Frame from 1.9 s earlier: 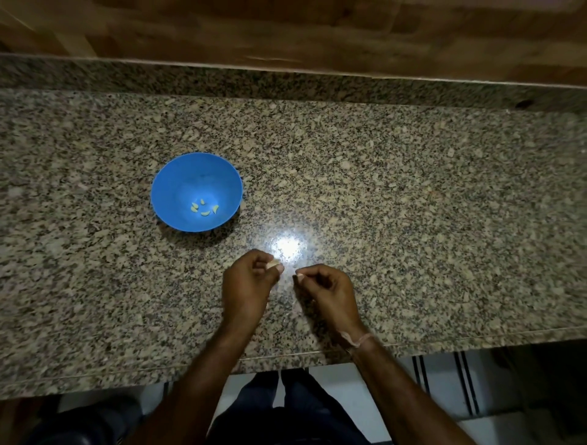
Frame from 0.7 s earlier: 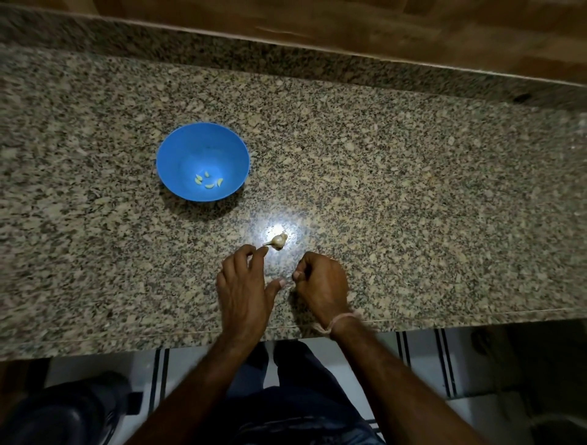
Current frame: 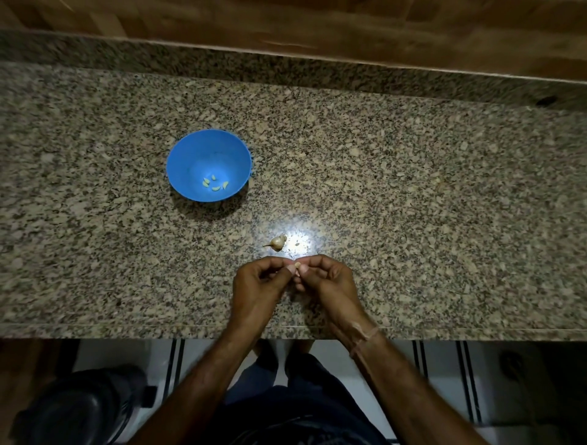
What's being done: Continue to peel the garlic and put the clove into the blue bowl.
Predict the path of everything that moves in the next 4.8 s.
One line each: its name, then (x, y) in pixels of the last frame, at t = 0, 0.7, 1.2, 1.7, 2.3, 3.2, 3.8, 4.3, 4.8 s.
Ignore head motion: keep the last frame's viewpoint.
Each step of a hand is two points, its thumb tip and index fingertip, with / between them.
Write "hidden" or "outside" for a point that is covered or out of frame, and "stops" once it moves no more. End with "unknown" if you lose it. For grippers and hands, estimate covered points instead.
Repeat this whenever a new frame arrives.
garlic clove: (297, 267) (311, 258) (314, 260) (316, 263) (312, 262) (313, 263) (312, 255) (311, 263) (308, 270)
left hand: (291, 267)/(296, 264) (306, 259)/(312, 261) (312, 263)/(314, 263) (306, 270)/(314, 274) (312, 260)/(312, 257) (312, 263)/(313, 259) (299, 271)/(304, 265) (307, 263)/(310, 263) (302, 266)/(310, 273)
right hand: (299, 268)/(295, 268) (313, 259)/(311, 257) (315, 261)/(311, 260) (318, 256)/(310, 259) (314, 259)/(312, 262) (318, 260)/(313, 261) (315, 258)/(312, 259) (314, 262)/(311, 260) (312, 266)/(308, 264)

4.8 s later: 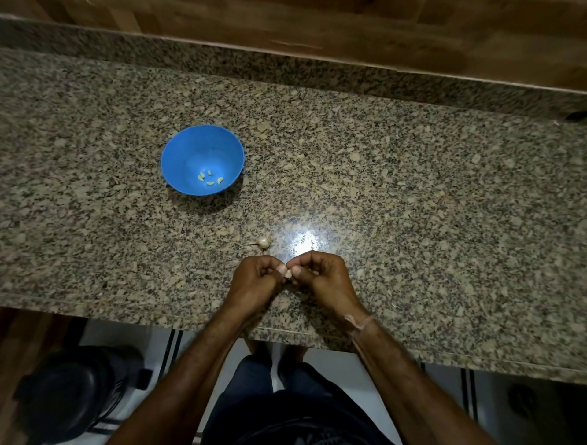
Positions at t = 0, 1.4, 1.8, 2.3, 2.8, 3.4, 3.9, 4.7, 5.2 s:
garlic clove: (288, 273) (287, 262) (285, 266) (283, 264) (278, 259) (269, 259) (275, 256) stops
left hand: (282, 268)/(289, 276) (283, 260)/(287, 265) (280, 263)/(286, 271) (277, 263)/(279, 267) (272, 258)/(272, 261) (262, 257)/(263, 257) (267, 255)/(269, 254) (269, 260)/(275, 253) (269, 261)/(275, 254)
right hand: (293, 269)/(289, 267) (286, 260)/(287, 262) (293, 263)/(291, 270) (286, 259)/(286, 271) (283, 255)/(280, 265) (275, 262)/(273, 258) (279, 256)/(274, 254) (281, 260)/(279, 259) (280, 261)/(279, 254)

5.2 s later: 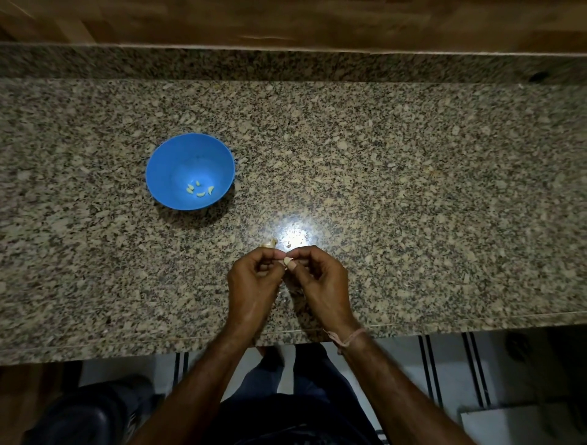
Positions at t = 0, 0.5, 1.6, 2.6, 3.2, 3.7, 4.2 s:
garlic clove: (287, 261) (290, 262) (292, 259) hidden (234, 267) stops
papery garlic skin: hidden hidden (280, 259) (278, 271) stops
left hand: (279, 264)/(285, 257) (283, 258)/(287, 258) (278, 261)/(278, 253) (254, 261)/(255, 264) (276, 287)/(269, 268) (290, 267)/(285, 258) (268, 271)/(283, 276)
right hand: (292, 263)/(289, 255) (290, 262)/(292, 259) (293, 261)/(289, 258) (286, 265)/(282, 253) (298, 282)/(291, 261) (320, 264)/(311, 247) (296, 262)/(282, 242)

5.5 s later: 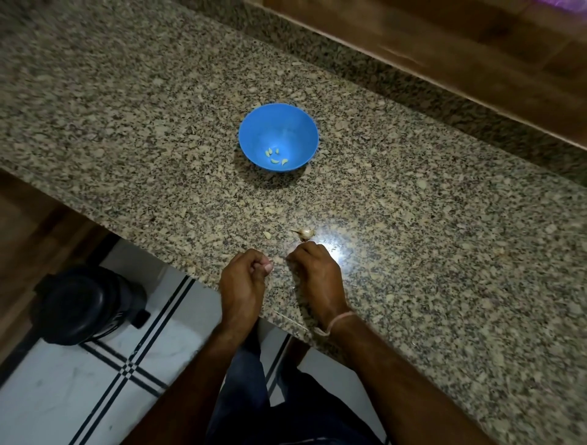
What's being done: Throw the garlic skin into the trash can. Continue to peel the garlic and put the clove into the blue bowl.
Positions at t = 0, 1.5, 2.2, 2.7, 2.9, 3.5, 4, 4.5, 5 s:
garlic clove: (267, 235) hidden hidden hidden hidden hidden hidden hidden (270, 198)
papery garlic skin: (269, 264) outside (39, 328) hidden hidden hidden hidden hidden hidden
black trash can lid: (72, 306) (72, 306) (69, 280) (93, 279) (91, 284) (34, 280) (78, 297) stops
left hand: (265, 265)/(268, 268) outside (29, 328)/(24, 330) (65, 309)/(73, 305) (48, 302)/(62, 299) outside (126, 277)/(134, 253) (255, 245)/(266, 227) (263, 192)/(265, 194)
right hand: (293, 264)/(291, 261) outside (53, 314)/(41, 315) (69, 303)/(65, 310) (47, 303)/(53, 303) outside (154, 275)/(157, 261) (296, 259)/(314, 226) (291, 251)/(319, 215)

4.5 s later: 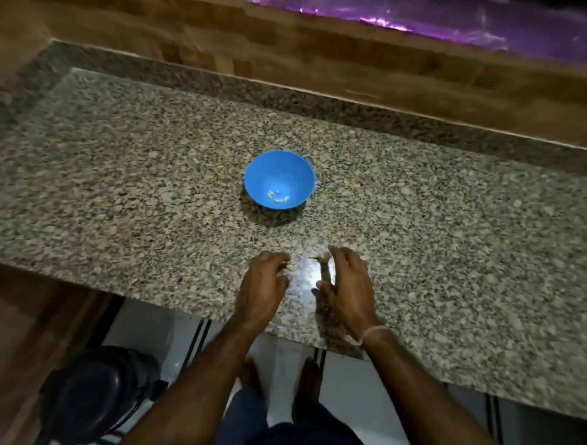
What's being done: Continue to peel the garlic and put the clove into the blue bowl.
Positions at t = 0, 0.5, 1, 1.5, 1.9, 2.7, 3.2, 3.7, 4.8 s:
garlic bulb with stem: (324, 257) (324, 257) (324, 257) (334, 250) (346, 244) (351, 250) (343, 251) (342, 254) (319, 251)
garlic clove: hidden (286, 240) (293, 185) (279, 190) stops
left hand: (283, 279)/(288, 261) (280, 230)/(284, 231) (295, 211)/(296, 204) (333, 248)/(337, 242) (341, 243)/(343, 236) (348, 254)/(351, 243) (345, 252)/(340, 245) (343, 256)/(338, 251) (320, 258)/(319, 242)
right hand: (321, 282)/(330, 249) (313, 276)/(330, 238) (312, 273)/(332, 235) (343, 264)/(343, 246) (350, 249)/(353, 239) (351, 257)/(358, 251) (350, 255)/(347, 246) (349, 253)/(345, 251) (342, 281)/(344, 280)

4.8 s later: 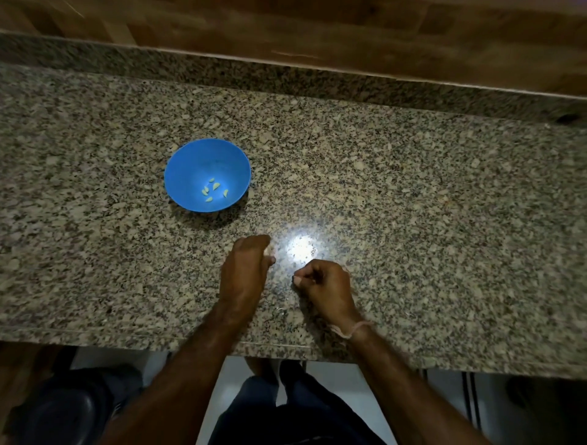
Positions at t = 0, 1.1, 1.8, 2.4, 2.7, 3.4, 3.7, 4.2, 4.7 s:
garlic clove: (297, 279) (283, 282) (289, 281) (291, 281) (294, 281) (296, 276) (294, 271) (297, 275) (292, 282)
left hand: (270, 258)/(268, 240) (278, 288)/(281, 283) (284, 282)/(290, 284) (282, 282)/(288, 284) (288, 282)/(291, 286) (279, 279)/(288, 268) (290, 272)/(291, 267) (293, 273)/(297, 276) (287, 279)/(288, 291)
right hand: (296, 280)/(297, 280) (287, 282)/(285, 284) (294, 282)/(291, 280) (292, 284)/(288, 279) (297, 279)/(291, 279) (301, 278)/(294, 281) (295, 274)/(294, 275) (299, 274)/(299, 275) (297, 282)/(298, 287)

